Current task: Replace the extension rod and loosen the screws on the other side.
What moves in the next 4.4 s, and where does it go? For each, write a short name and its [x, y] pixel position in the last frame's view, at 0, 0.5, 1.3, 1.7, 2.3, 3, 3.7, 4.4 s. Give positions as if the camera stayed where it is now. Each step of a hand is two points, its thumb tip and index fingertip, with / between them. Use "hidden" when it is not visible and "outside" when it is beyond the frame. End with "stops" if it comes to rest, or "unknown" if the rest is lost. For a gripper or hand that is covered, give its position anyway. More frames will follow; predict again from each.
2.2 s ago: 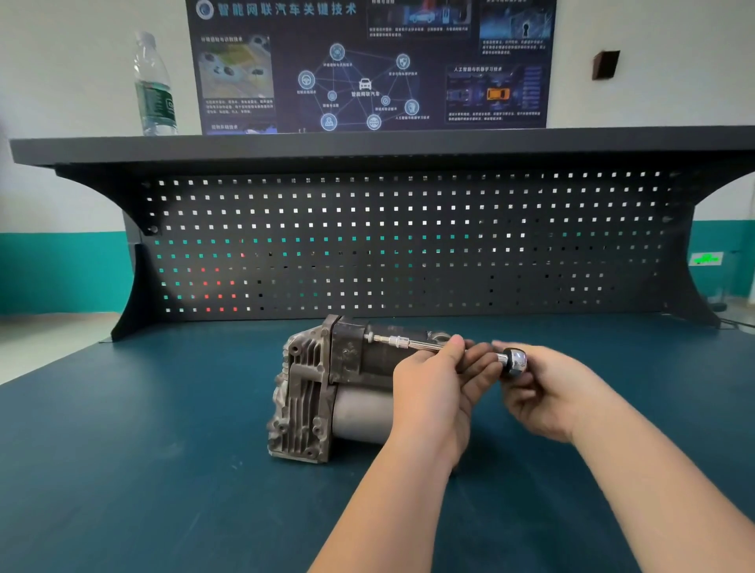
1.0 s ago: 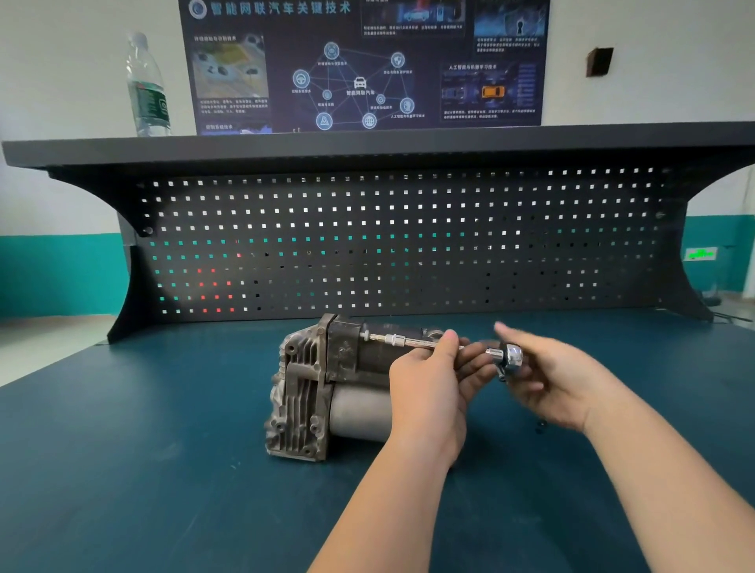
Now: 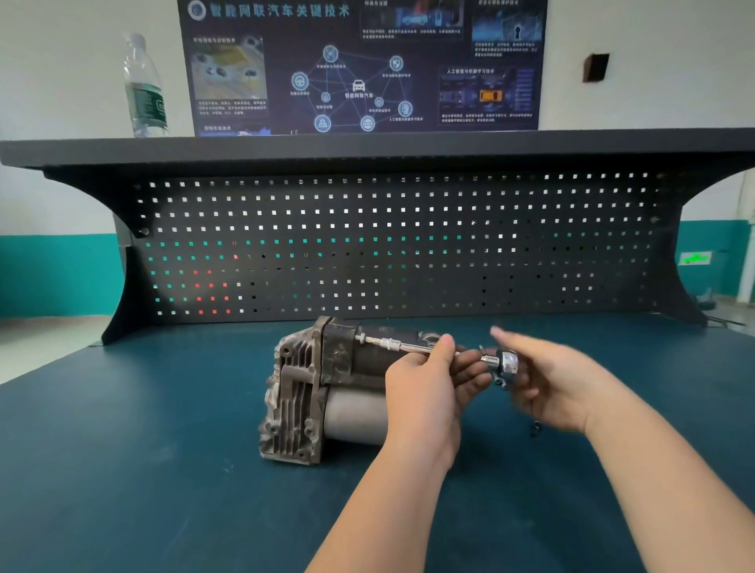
ratchet wrench with black handle: [507, 357] [525, 300] [510, 363] [520, 306] [506, 341] [510, 364] [509, 359] [525, 297]
right hand: [484, 334]/[479, 351] [510, 311]/[487, 306] [482, 342]/[482, 359] [502, 311]/[486, 315] [489, 331]/[482, 343] [479, 345]/[480, 358] [484, 330]/[481, 347] [506, 301]/[489, 305]

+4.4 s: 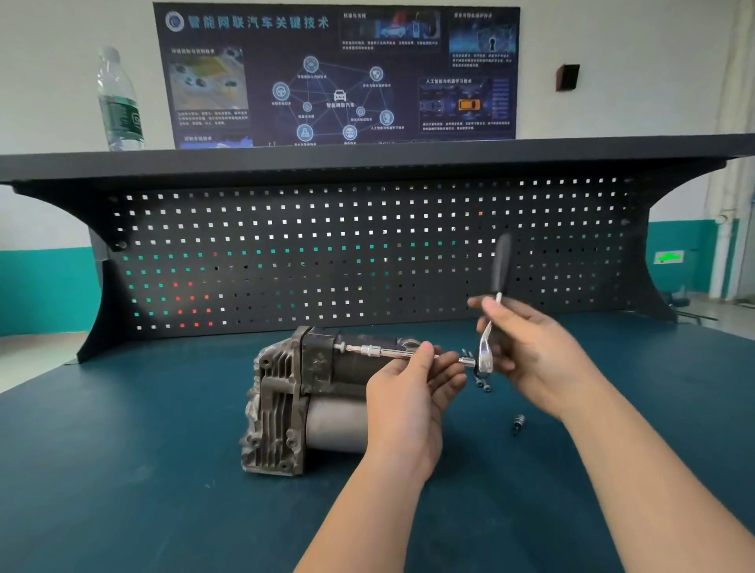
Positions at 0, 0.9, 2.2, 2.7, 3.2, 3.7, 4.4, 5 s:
ratchet wrench with black handle: [497, 301] [484, 336] [484, 348] [486, 366] [488, 365] [483, 348] [490, 368] [489, 365]
right hand: [479, 306]/[464, 310] [469, 323]/[465, 339] [468, 328]/[463, 340] [464, 339]/[461, 352] [466, 334]/[462, 351] [465, 331]/[461, 343] [459, 343]/[460, 355] [462, 343]/[462, 354]

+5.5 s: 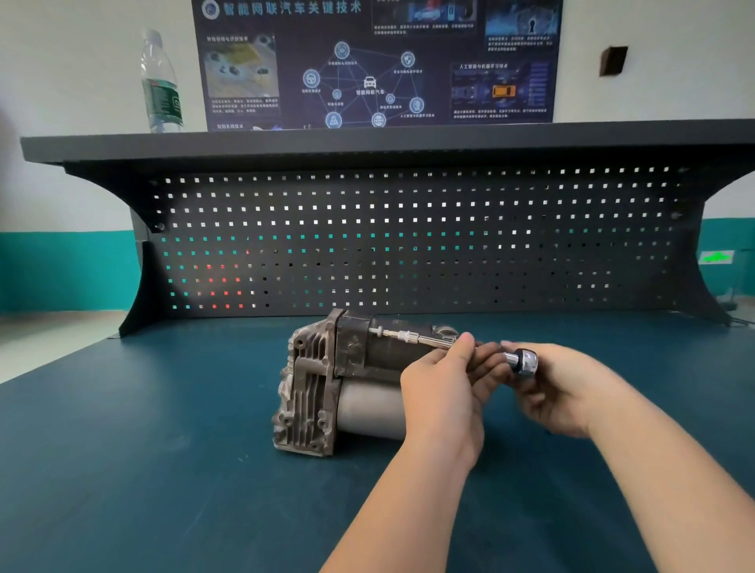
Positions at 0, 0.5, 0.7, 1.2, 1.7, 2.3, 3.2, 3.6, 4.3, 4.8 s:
ratchet wrench with black handle: [527, 362] [526, 327] [523, 344] [528, 361] [528, 331] [535, 313] [543, 281] [533, 303] [543, 294] [544, 292]
right hand: [496, 341]/[495, 352] [507, 314]/[497, 329] [502, 322]/[496, 339] [496, 341]/[496, 355] [512, 318]/[508, 336] [522, 309]/[504, 321] [536, 279]/[509, 274] [520, 290]/[500, 301] [525, 290]/[506, 298] [529, 289]/[506, 292]

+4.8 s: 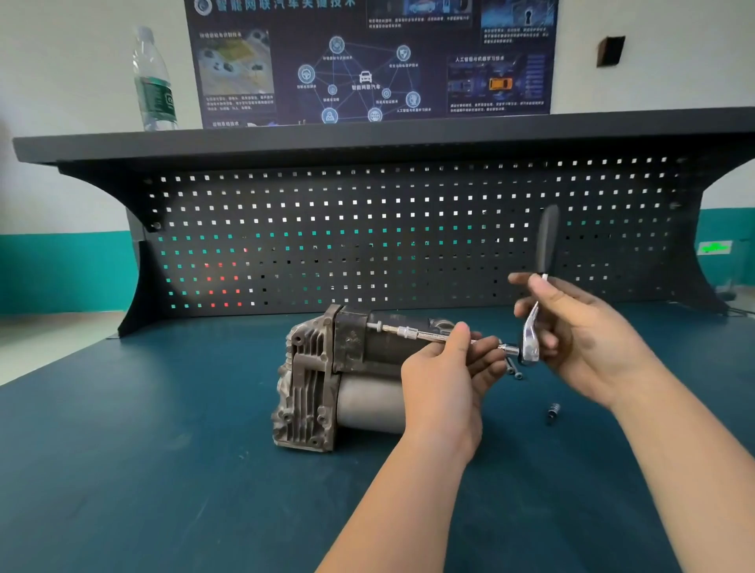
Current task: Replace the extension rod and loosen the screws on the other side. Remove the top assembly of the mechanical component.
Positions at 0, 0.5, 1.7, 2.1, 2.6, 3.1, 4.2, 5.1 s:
ratchet wrench with black handle: [541, 284] [529, 314] [551, 323] [530, 327] [533, 325] [529, 325] [660, 389] [662, 358]
chrome extension rod with socket: [448, 339] [449, 341] [478, 346] [459, 352] [461, 356] [457, 356] [587, 333] [566, 322]
steel bolt: [374, 326] [373, 328] [393, 328] [383, 329] [388, 330] [385, 324] hidden hidden
left hand: [466, 326]/[483, 340] [416, 314]/[456, 345] [410, 322]/[437, 339] [392, 321]/[411, 341] [400, 319]/[419, 350] [412, 324]/[427, 344] [505, 340]/[505, 350] [545, 344]/[545, 354]
right hand: [526, 281]/[503, 285] [516, 298]/[501, 314] [544, 302]/[528, 313] [529, 304]/[517, 320] [528, 308]/[516, 322] [523, 307]/[512, 323] [664, 375]/[634, 368] [658, 344]/[639, 343]

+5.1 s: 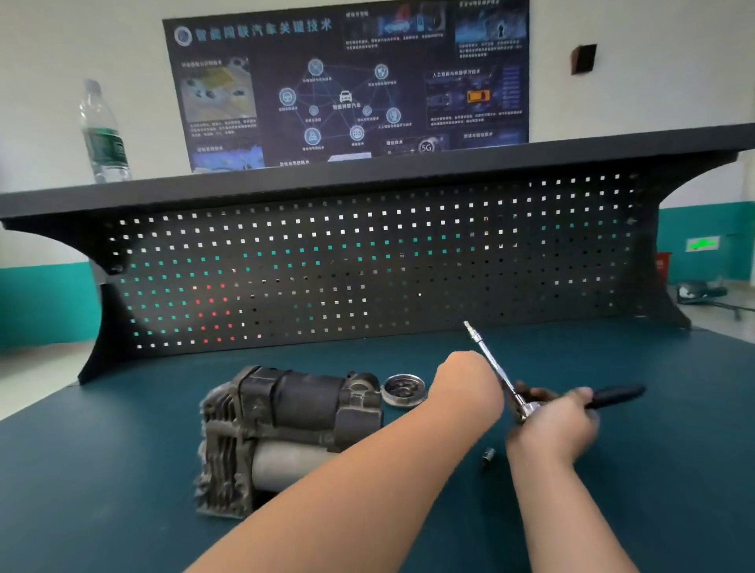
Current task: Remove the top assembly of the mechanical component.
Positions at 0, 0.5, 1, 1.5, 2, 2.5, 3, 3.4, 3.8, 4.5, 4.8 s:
ratchet wrench with black handle: [583, 403] [420, 404] [456, 384] [537, 433] [527, 460] [528, 472] stops
chrome extension rod with socket: [494, 365] [478, 390] [459, 418] [471, 425] [457, 438] stops
black cylindrical top assembly: [311, 408] [311, 408] [311, 408] [311, 408] [311, 408] [293, 409] [395, 353] [333, 358] [340, 380] stops
compressor body with finned housing and silver motor: [267, 458] [267, 458] [267, 458] [267, 458] [267, 458] [267, 458] [267, 458] [267, 458] [267, 458] [266, 451] [226, 453]
left hand: [473, 390]/[472, 401] [216, 370]/[211, 355] [258, 384]/[254, 367] [254, 387]/[253, 368] [249, 393]/[252, 366] [246, 390]/[250, 369] [243, 385]/[251, 368] [261, 395]/[254, 370] [264, 401]/[254, 373] [225, 398]/[236, 394] [144, 420]/[178, 440]
right hand: [581, 387]/[565, 385] [414, 421]/[427, 432] [445, 390]/[452, 397] [520, 422]/[531, 422] [514, 440]/[568, 453] [284, 445]/[319, 356] [365, 372]/[394, 343] [312, 377]/[335, 339] [325, 398]/[336, 357] [290, 495]/[296, 406] [297, 432]/[298, 389]

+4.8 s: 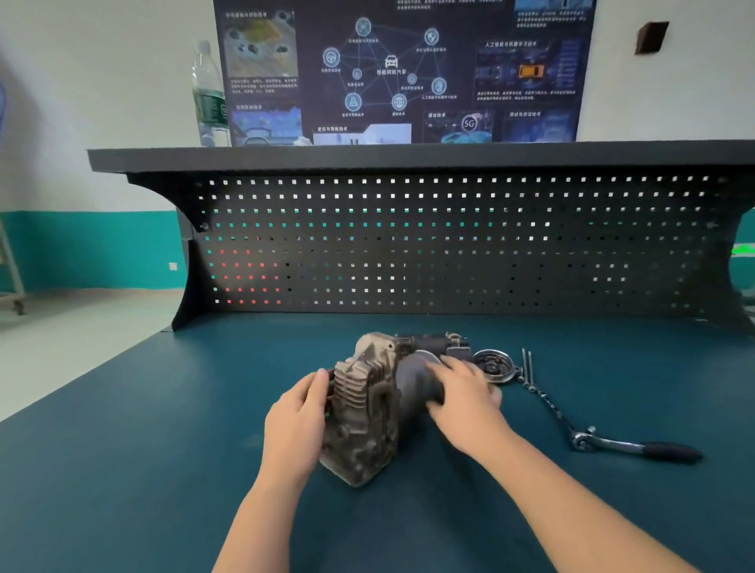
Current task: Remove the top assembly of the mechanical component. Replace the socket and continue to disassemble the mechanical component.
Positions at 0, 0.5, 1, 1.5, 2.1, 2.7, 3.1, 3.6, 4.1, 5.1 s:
ratchet wrench with black handle: [637, 449] [637, 449] [637, 449] [637, 449] [637, 449] [640, 450] [661, 441] [603, 406] [581, 455] [564, 432]
chrome extension rod with socket: [553, 410] [553, 410] [553, 410] [553, 410] [553, 410] [553, 410] [577, 401] [542, 421] [476, 387] [516, 422]
compressor body with finned housing and silver motor: [382, 404] [353, 435] [378, 436] [442, 421] [428, 417] [421, 410] [431, 417] stops
left hand: [325, 370]/[343, 389] [366, 438]/[399, 464] [395, 510]/[367, 387] [412, 454]/[427, 382] [414, 440]/[423, 386] [408, 427]/[414, 371] [473, 385]/[478, 377] [557, 405]/[550, 403] [490, 378]/[496, 367] [520, 404]/[539, 433]
right hand: [424, 394]/[420, 356] [354, 412]/[388, 354] [391, 390]/[403, 382] [483, 363]/[475, 350] [541, 369]/[529, 362] [594, 414]/[603, 439] [637, 388]/[633, 448] [565, 346]/[582, 409] [530, 359]/[526, 413] [521, 364]/[518, 391]

